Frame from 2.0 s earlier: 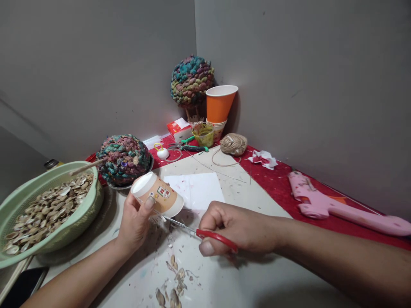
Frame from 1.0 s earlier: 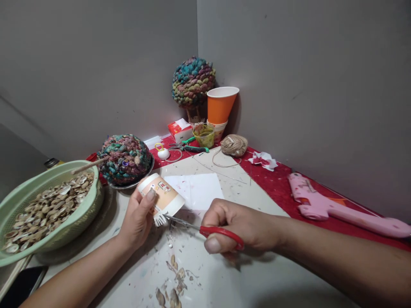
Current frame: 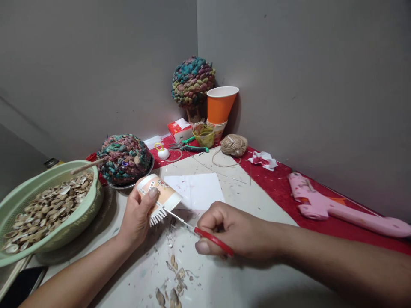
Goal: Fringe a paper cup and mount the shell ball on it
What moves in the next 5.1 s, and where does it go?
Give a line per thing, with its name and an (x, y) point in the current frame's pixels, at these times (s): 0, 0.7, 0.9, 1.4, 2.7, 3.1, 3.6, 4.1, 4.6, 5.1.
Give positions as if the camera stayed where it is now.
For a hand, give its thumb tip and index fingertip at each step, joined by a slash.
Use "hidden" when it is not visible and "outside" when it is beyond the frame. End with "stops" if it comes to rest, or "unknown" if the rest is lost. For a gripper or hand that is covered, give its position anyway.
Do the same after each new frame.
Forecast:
left hand: (157, 188)/(156, 181) (155, 182)/(157, 182) (153, 183)/(153, 179) (149, 190)/(145, 176) (151, 200)/(143, 179) (150, 199)/(143, 179) (149, 199)/(144, 180) (149, 201)/(144, 179) (148, 199)/(146, 180) (147, 202)/(141, 179)
right hand: (194, 261)/(228, 247) (197, 272)/(229, 249) (201, 254)/(230, 251) (203, 239)/(225, 252) (208, 241)/(230, 252) (206, 240)/(229, 246) (205, 242)/(230, 245) (207, 248)/(232, 250) (211, 247)/(232, 254) (210, 246)/(234, 251)

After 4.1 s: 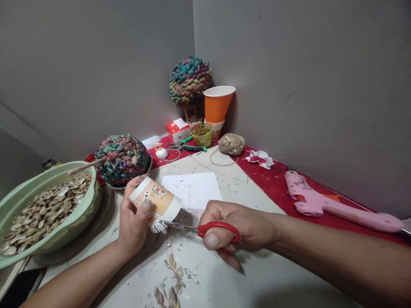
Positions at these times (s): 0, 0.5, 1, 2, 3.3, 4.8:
tan printed paper cup: (157, 200) (156, 200) (156, 202) (153, 192) (155, 197) (157, 198)
red-handled scissors: (200, 230) (201, 230) (200, 230) (205, 256) (196, 234) (195, 235)
left hand: (147, 201)/(142, 180) (145, 199)/(144, 181) (145, 202)/(139, 179) (143, 185)/(145, 176) (146, 192)/(145, 181) (148, 194)/(147, 182)
right hand: (204, 246)/(228, 248) (208, 246)/(229, 251) (206, 244)/(230, 249) (213, 294)/(236, 258) (196, 255)/(222, 241) (195, 258)/(224, 243)

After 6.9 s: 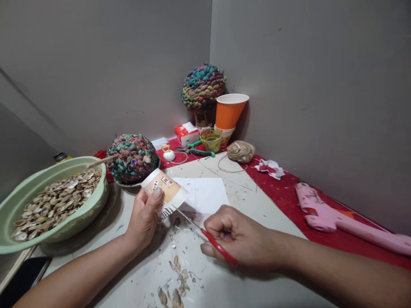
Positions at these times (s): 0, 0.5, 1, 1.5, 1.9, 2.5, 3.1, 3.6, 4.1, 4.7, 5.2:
tan printed paper cup: (165, 191) (165, 190) (167, 191) (166, 195) (169, 198) (173, 201) (172, 200) (176, 204) (176, 206) (175, 204) (173, 198)
red-handled scissors: (204, 232) (203, 233) (204, 233) (207, 235) (207, 236) (208, 237) (209, 242) (208, 241) (209, 239) (212, 236) (203, 239)
left hand: (160, 187)/(163, 183) (160, 188)/(163, 184) (161, 190)/(164, 182) (160, 195)/(163, 178) (164, 201)/(165, 184) (169, 203)/(173, 189) (168, 191)/(176, 187) (173, 199)/(178, 192) (174, 203)/(179, 193) (173, 195)/(180, 193) (171, 185)/(179, 189)
right hand: (201, 254)/(232, 244) (201, 254)/(231, 244) (199, 262)/(236, 249) (209, 256)/(232, 256) (209, 255)/(232, 258) (212, 254)/(236, 258) (215, 271)/(241, 261) (211, 270)/(239, 260) (215, 259)/(238, 261) (218, 255)/(237, 261) (215, 249)/(227, 251)

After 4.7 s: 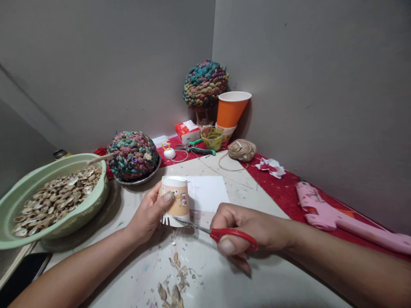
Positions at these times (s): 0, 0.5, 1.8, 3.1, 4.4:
tan printed paper cup: (175, 201) (174, 195) (179, 199) (168, 188) (172, 201)
red-handled scissors: (213, 234) (204, 237) (198, 227) (211, 197) (236, 192)
left hand: (173, 192)/(180, 190) (171, 182)/(179, 186) (177, 188)/(182, 183) (165, 178)/(167, 172) (172, 200)/(166, 195)
right hand: (219, 252)/(237, 258) (215, 246)/(227, 248) (208, 234)/(215, 237) (205, 212)/(220, 222) (233, 193)/(218, 211)

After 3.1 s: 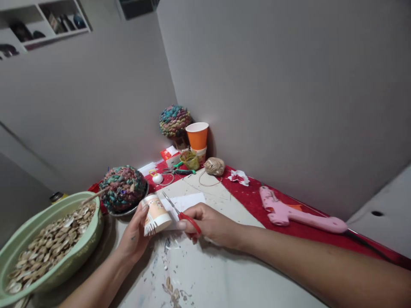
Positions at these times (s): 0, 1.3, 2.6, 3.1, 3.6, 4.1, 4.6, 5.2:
tan printed paper cup: (155, 214) (155, 225) (161, 238) (160, 238) (156, 229) (153, 213) (150, 221) (155, 225)
red-handled scissors: (180, 216) (192, 209) (189, 211) (188, 213) (191, 212) (185, 218) (184, 239) (188, 242)
left hand: (150, 205)/(154, 199) (153, 224)/(152, 221) (179, 242)/(162, 219) (178, 241)/(162, 219) (158, 231)/(152, 214) (146, 212)/(147, 209) (143, 214)/(145, 209) (148, 218)/(151, 210)
right hand: (173, 229)/(192, 235) (184, 210)/(187, 226) (182, 221)/(187, 234) (183, 225)/(188, 238) (186, 224)/(188, 237) (176, 228)/(185, 245) (178, 252)/(196, 269) (179, 256)/(203, 269)

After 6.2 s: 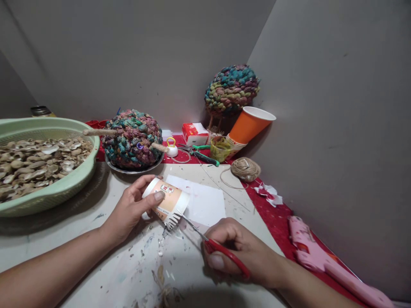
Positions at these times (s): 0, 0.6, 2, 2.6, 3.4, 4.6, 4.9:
red-handled scissors: (208, 242) (209, 243) (212, 254) (212, 248) stops
right hand: (208, 263)/(223, 276) (210, 265)/(229, 273) (209, 281)/(228, 282) (212, 276)/(231, 280) (212, 273)/(240, 271) (217, 276)/(236, 278) (216, 272)/(238, 277)

